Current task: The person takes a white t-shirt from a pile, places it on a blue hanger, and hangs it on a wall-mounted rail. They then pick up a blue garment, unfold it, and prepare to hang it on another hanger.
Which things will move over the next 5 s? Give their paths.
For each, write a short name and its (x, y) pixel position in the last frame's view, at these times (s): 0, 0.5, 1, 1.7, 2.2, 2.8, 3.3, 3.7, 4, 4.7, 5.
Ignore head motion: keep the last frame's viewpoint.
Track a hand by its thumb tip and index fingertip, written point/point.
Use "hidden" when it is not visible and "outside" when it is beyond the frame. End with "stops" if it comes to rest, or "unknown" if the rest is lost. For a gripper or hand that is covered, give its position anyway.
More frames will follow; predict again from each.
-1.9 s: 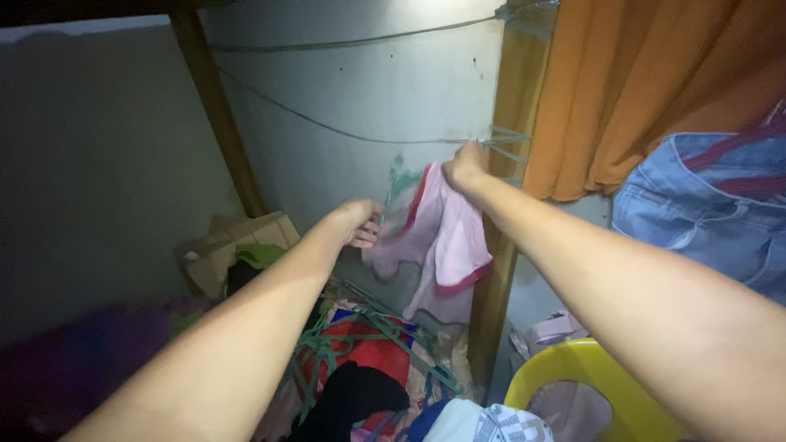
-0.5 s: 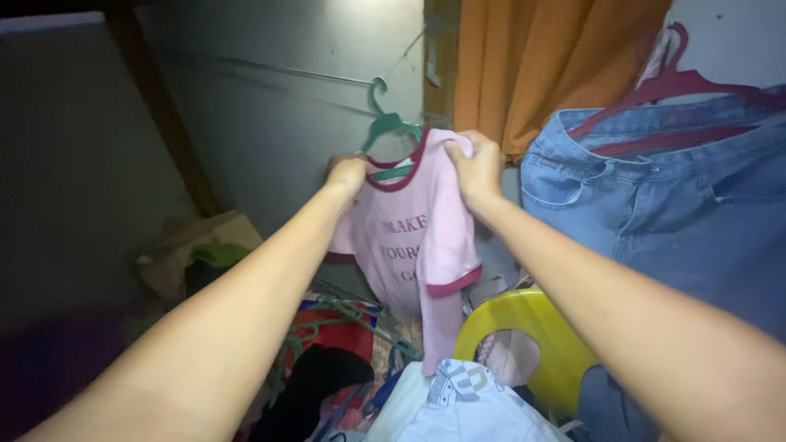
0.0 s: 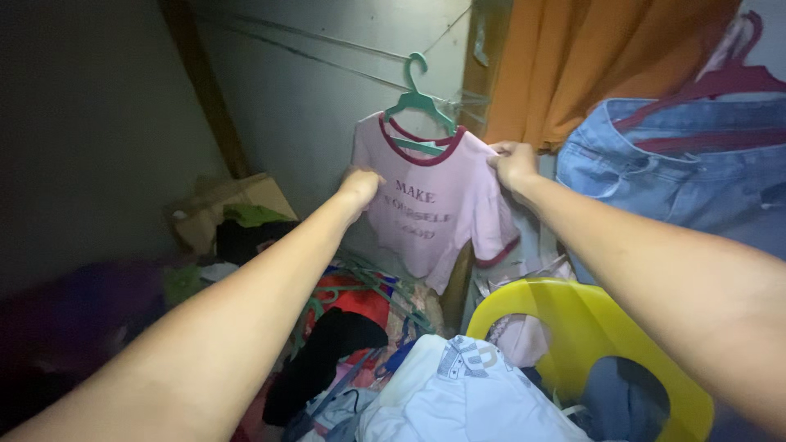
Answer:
blue plastic hanger: (338, 383) (338, 383) (338, 383) (321, 368) (329, 335) (336, 331) (334, 320) (327, 318) (352, 333) (432, 417) (442, 388)
black garment: (322, 354) (322, 354) (322, 354) (320, 338) (320, 321) (254, 319) (230, 319) (211, 370) (220, 438) outside outside
left hand: (382, 179)/(382, 181) (320, 223)/(322, 225) (309, 338)/(309, 342) (294, 384)/(295, 379) (299, 355)/(295, 348) (207, 314)/(206, 320) (167, 348)/(180, 338) (141, 389)/(158, 383) (155, 397)/(164, 403) (392, 375)/(400, 375) (409, 363)/(406, 373)
right hand: (486, 160)/(485, 152) (493, 197)/(499, 201) (425, 306)/(422, 313) (340, 358)/(344, 359) (326, 334)/(323, 336) (338, 293)/(337, 281) (355, 272)/(351, 261) (369, 278)/(357, 279) (381, 290)/(380, 290) (462, 336)/(457, 345) (512, 387)/(519, 396)

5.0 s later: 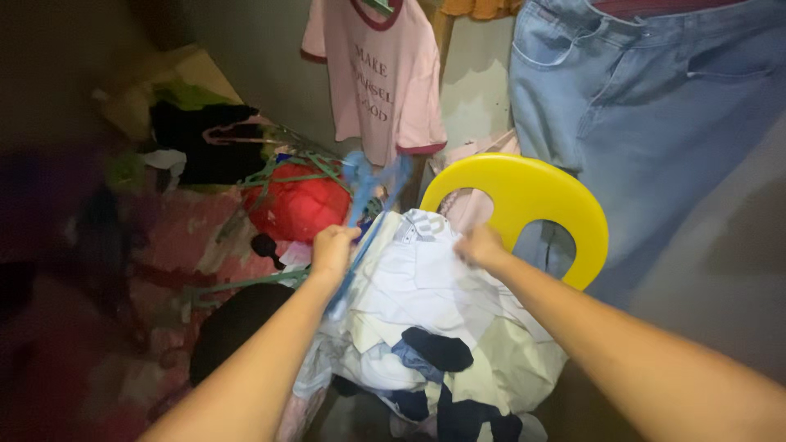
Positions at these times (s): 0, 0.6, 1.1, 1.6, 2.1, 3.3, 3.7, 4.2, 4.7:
blue plastic hanger: (364, 215) (336, 242) (384, 238) (441, 220) (431, 203) (381, 209) (378, 209) (404, 185) (429, 179)
white t-shirt with gray print: (424, 276) (422, 271) (450, 276) (513, 278) (492, 288) (426, 274) (419, 284) (401, 313) (423, 307)
left hand: (357, 229)/(356, 239) (349, 247)/(349, 266) (407, 264)/(406, 254) (483, 228)/(469, 224) (455, 228)/(443, 226) (412, 233)/(402, 231) (404, 205)/(401, 217) (443, 247)/(408, 223) (452, 231)/(432, 212)
right hand: (459, 249)/(465, 256) (485, 281)/(488, 271) (478, 244)/(477, 245) (489, 212)/(474, 214) (520, 237)/(511, 218) (468, 153)/(442, 139) (425, 255)/(429, 253) (454, 222)/(419, 200) (442, 221)/(454, 195)

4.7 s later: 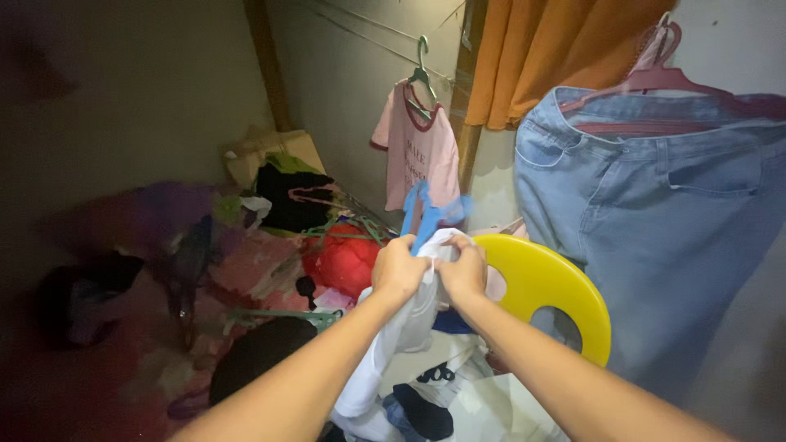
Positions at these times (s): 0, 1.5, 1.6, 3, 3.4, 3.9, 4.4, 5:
blue plastic hanger: (422, 223) (402, 246) (406, 238) (412, 212) (424, 207) (419, 202) (405, 181) (417, 206)
white t-shirt with gray print: (405, 317) (429, 314) (431, 306) (436, 297) (442, 298) (442, 307) stops
left hand: (431, 260)/(422, 248) (426, 243)/(444, 244) (435, 237)/(447, 241) (441, 231)/(438, 235) (442, 245)/(445, 240) (437, 215)/(451, 214) (438, 225)/(421, 217) (418, 243)/(412, 229)
right hand: (437, 264)/(448, 247) (461, 248)/(447, 252) (463, 238)/(446, 241) (476, 226)/(456, 228) (472, 206)/(451, 214) (465, 236)/(452, 229) (462, 253)/(457, 220) (459, 237)/(457, 229)

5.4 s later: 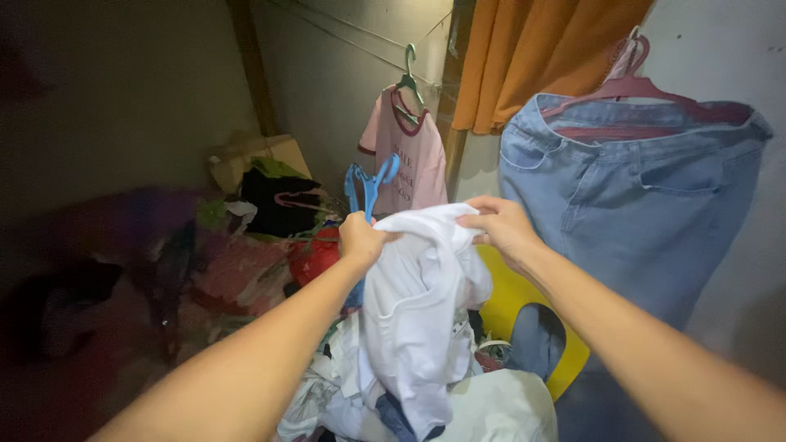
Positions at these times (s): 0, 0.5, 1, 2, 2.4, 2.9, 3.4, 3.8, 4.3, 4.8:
blue plastic hanger: (366, 199) (370, 212) (412, 196) (377, 220) (370, 190) (394, 178) (437, 186) (457, 201) (461, 212) (500, 243)
white t-shirt with gray print: (420, 301) (434, 301) (435, 307) (444, 282) (457, 288) (440, 294) (429, 327) (432, 328) (427, 325) (423, 318)
left hand: (399, 235)/(375, 231) (389, 234)/(371, 226) (425, 235)/(405, 202) (378, 229)/(367, 225) (399, 200)/(369, 190) (412, 194)/(395, 193) (447, 232)/(438, 215) (458, 245)/(440, 190) (456, 258)/(459, 275) (424, 251)/(420, 247)
right hand: (463, 221)/(461, 210) (482, 229)/(486, 228) (459, 224)/(456, 227) (520, 210)/(510, 214) (549, 220)/(552, 239) (502, 260)/(501, 254) (464, 205)/(446, 219) (449, 230)/(445, 230) (480, 221)/(477, 222) (514, 231)/(517, 248)

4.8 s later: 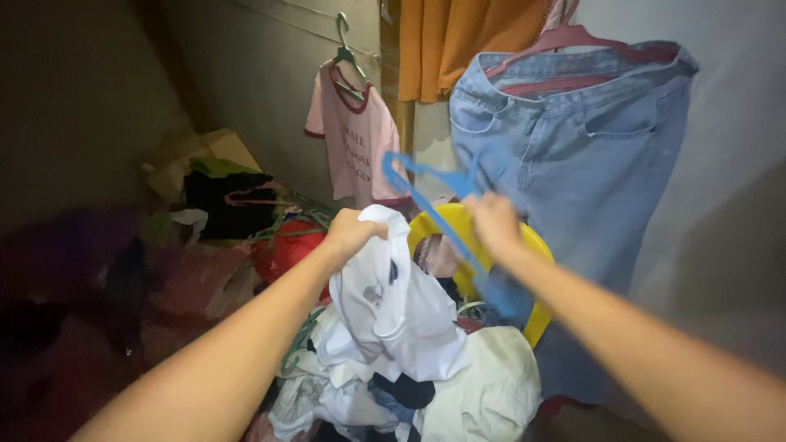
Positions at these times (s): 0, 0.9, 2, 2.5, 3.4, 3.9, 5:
blue plastic hanger: (457, 215) (464, 199) (426, 293) (448, 220) (400, 225) (442, 188) (456, 269)
white t-shirt with gray print: (393, 301) (399, 271) (369, 280) (378, 297) (359, 274) (369, 257) (380, 307)
left hand: (384, 236)/(380, 232) (346, 203)/(336, 198) (343, 207)/(353, 213) (314, 257)/(307, 258) (287, 215)/(325, 203) (277, 257)/(273, 239) (302, 315)/(313, 297)
right hand: (468, 201)/(473, 217) (453, 195)/(460, 194) (409, 267)/(405, 276) (424, 211)/(442, 200) (386, 185)/(366, 191) (420, 206)/(417, 203) (421, 266)/(417, 266)

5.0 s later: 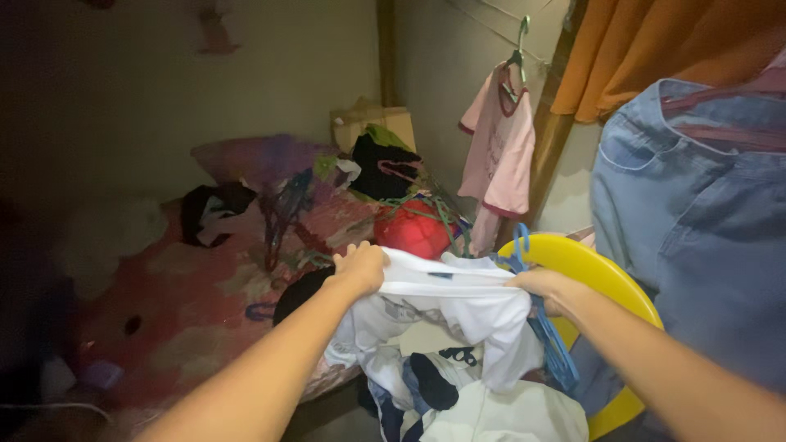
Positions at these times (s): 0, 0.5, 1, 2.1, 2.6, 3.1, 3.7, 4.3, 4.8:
blue plastic hanger: (538, 307) (529, 302) (528, 286) (466, 176) (433, 242) (469, 253) (482, 253) (464, 229) (443, 182)
white t-shirt with gray print: (442, 301) (434, 303) (453, 305) (434, 317) (437, 308) (440, 308) (446, 292) (462, 295) (439, 259)
left hand: (373, 271)/(389, 262) (383, 274)/(393, 264) (406, 269)/(432, 225) (428, 271)/(422, 220) (386, 270)/(396, 253) (369, 258)/(374, 258) (384, 243)/(389, 246) (411, 247)/(407, 232) (375, 205)/(371, 196)
right hand: (502, 286)/(499, 285) (489, 275)/(492, 279) (507, 264)/(503, 284) (515, 169)/(490, 192) (474, 232)/(465, 266) (503, 233)/(513, 270) (492, 244)/(512, 253) (469, 212)/(490, 249) (505, 213)/(513, 207)

